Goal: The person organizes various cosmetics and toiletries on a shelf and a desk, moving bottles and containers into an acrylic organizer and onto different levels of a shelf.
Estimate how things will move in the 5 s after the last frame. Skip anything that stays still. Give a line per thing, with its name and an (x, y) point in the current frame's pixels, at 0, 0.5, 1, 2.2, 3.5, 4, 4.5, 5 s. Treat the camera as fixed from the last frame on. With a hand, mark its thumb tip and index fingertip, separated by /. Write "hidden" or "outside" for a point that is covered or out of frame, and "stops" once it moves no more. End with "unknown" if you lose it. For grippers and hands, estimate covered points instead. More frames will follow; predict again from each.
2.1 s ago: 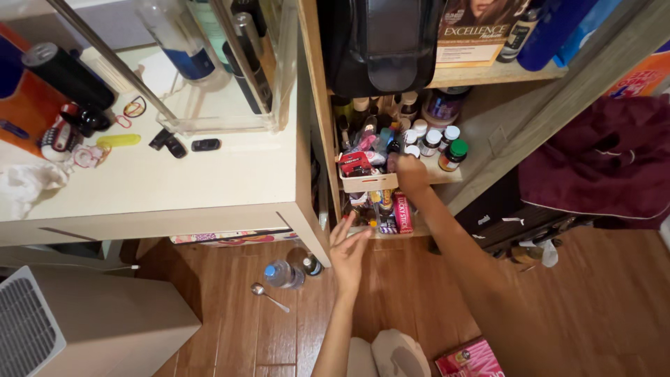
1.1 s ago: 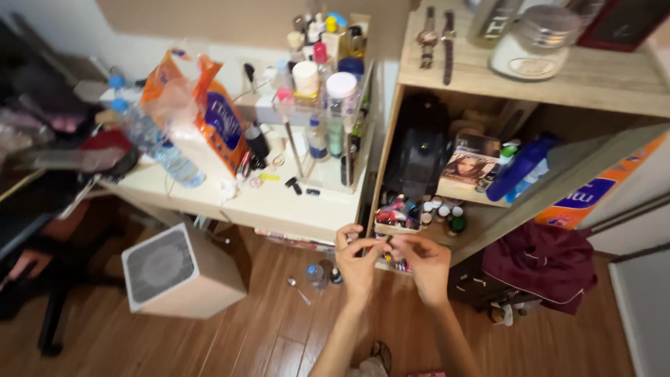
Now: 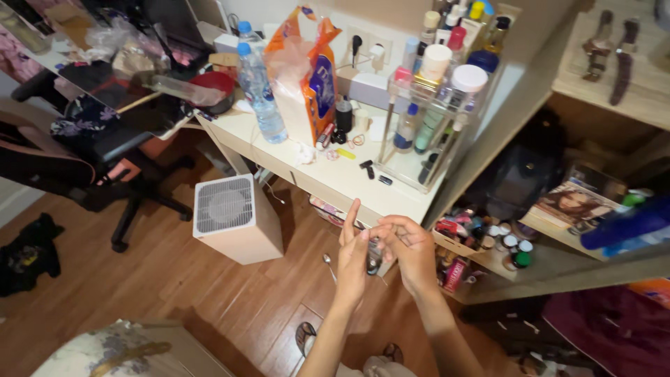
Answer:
left hand: (364, 232)/(386, 230) (288, 205)/(304, 195) (259, 161)/(282, 148) (302, 114)/(305, 124) (315, 155)/(326, 142) (315, 156)/(317, 152) stops
right hand: (386, 228)/(382, 222) (304, 195)/(300, 196) (301, 165)/(297, 161) (349, 135)/(350, 132) (351, 173)/(356, 167) (338, 155)/(336, 131) (346, 146)/(346, 131) (354, 138)/(361, 137)

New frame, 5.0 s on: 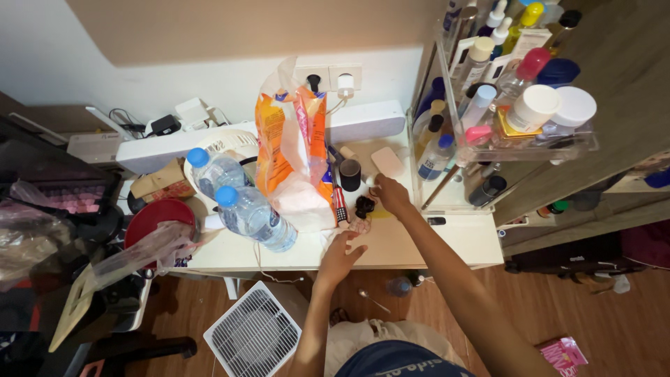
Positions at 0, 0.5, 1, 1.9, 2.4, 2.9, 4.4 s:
cream cosmetic tube: (372, 180) (386, 201) (366, 214) (342, 246) (335, 238) (378, 217) (420, 286)
cream tube cap: (348, 153) (348, 153) (348, 153) (348, 149) (359, 138) (419, 164) (500, 314)
left hand: (365, 247)/(356, 234) (387, 230)/(368, 199) (381, 224)/(365, 207) (360, 243)/(343, 237) (349, 236)/(331, 227) (397, 222)/(381, 197) (449, 303)/(394, 244)
right hand: (374, 187)/(379, 181) (399, 212)/(400, 204) (410, 198)/(404, 189) (349, 154)/(352, 142) (355, 144)/(360, 137) (418, 170)/(412, 150) (435, 276)/(447, 268)

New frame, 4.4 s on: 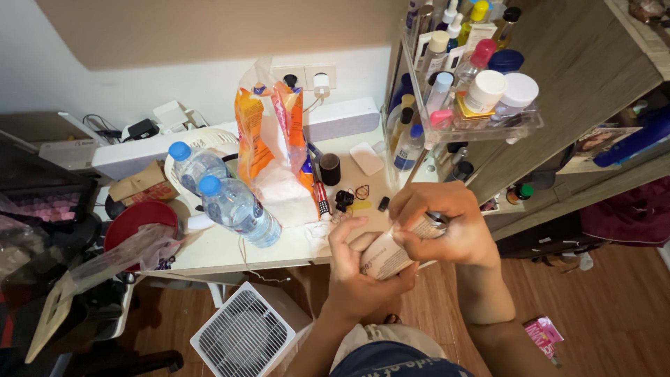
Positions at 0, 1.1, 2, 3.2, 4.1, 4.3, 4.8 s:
cream cosmetic tube: (388, 253) (392, 238) (389, 236) (380, 229) (377, 225) (394, 222) (465, 206)
cream tube cap: (429, 226) (444, 219) (436, 211) hidden hidden hidden hidden
left hand: (416, 269)/(364, 218) (421, 247)/(357, 197) (409, 236)/(384, 214) (406, 244)/(342, 191) (409, 239)/(356, 182) (401, 235)/(380, 199) (401, 242)/(384, 210)
right hand: (398, 239)/(408, 229) (422, 220)/(432, 212) (412, 215)/(427, 210) (409, 205)/(393, 188) (377, 224)/(363, 183) (392, 234)/(398, 173) (458, 211)/(464, 188)

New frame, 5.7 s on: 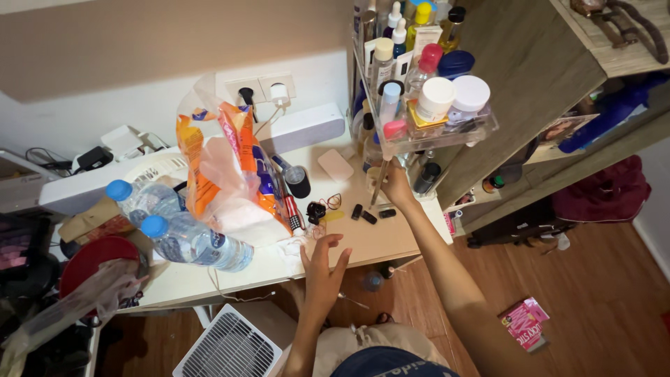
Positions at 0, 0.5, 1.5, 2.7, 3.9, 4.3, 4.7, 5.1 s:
cream cosmetic tube: (379, 175) (401, 177) (491, 51) stops
flat white rounded case: (335, 165) (335, 165) (335, 165) (333, 165) (345, 195) (418, 232) (478, 266) (576, 300)
left hand: (349, 251)/(340, 239) (347, 249)/(333, 232) (432, 199)/(418, 173) (309, 237)/(299, 223) (323, 207)/(295, 191) (398, 227)/(380, 196) (460, 256)/(453, 223) (558, 278)/(543, 247)
right hand: (374, 182)/(372, 170) (397, 186)/(400, 166) (496, 63)/outside (333, 190)/(337, 162) (352, 218)/(365, 193) (431, 255)/(450, 209) (496, 279)/(486, 261) (578, 311)/(574, 290)

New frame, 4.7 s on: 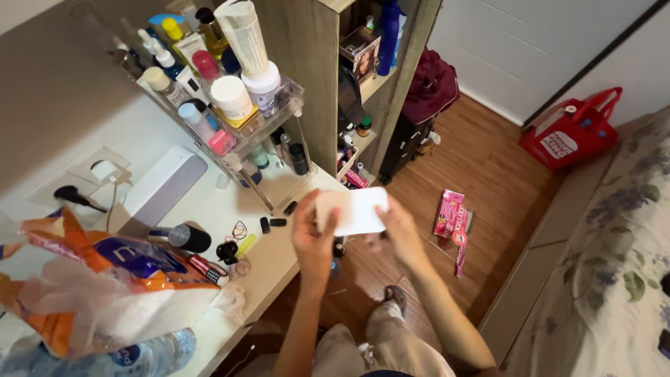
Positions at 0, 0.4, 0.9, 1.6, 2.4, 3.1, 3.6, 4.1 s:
flat white rounded case: (352, 212) (422, 188) (472, 147) (424, 83) (412, 94) (414, 93) (403, 88) (461, 10)
left hand: (336, 213)/(317, 190) (406, 181)/(387, 164) (452, 146)/(432, 132) (422, 89)/(392, 85) (419, 98)/(389, 105) (420, 97)/(391, 103) (408, 91)/(381, 97) (453, 22)/(421, 20)
right hand: (377, 209)/(366, 198) (438, 192)/(430, 178) (489, 141)/(471, 130) (432, 59)/(413, 62) (367, 57)/(352, 28) (385, 59)/(377, 48) (371, 52)/(355, 22) (479, 21)/outside

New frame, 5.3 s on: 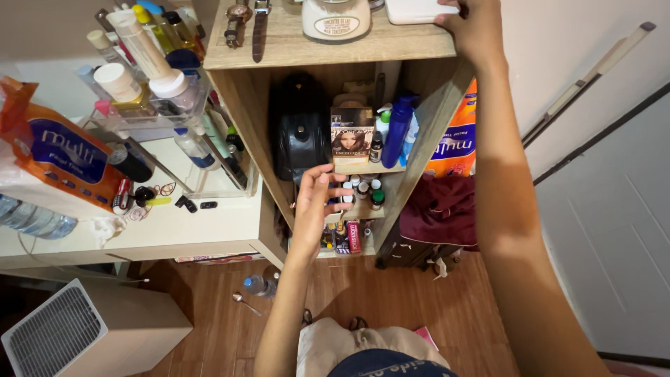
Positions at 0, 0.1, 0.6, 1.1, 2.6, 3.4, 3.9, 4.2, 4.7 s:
left hand: (323, 177)/(332, 168) (326, 178)/(338, 170) (338, 204)/(347, 196) (313, 242)/(321, 228) outside (22, 224)/(15, 223) (9, 172)/(36, 192) (44, 179)/(42, 170) (45, 174)/(44, 166)
right hand: (439, 21)/(447, 2) (442, 21)/outside (403, 162)/(396, 161) (356, 242)/(343, 245) outside/(12, 362) (86, 218)/(86, 226) (79, 182)/(78, 185) (112, 177)/(110, 162) (156, 142)/(160, 146)

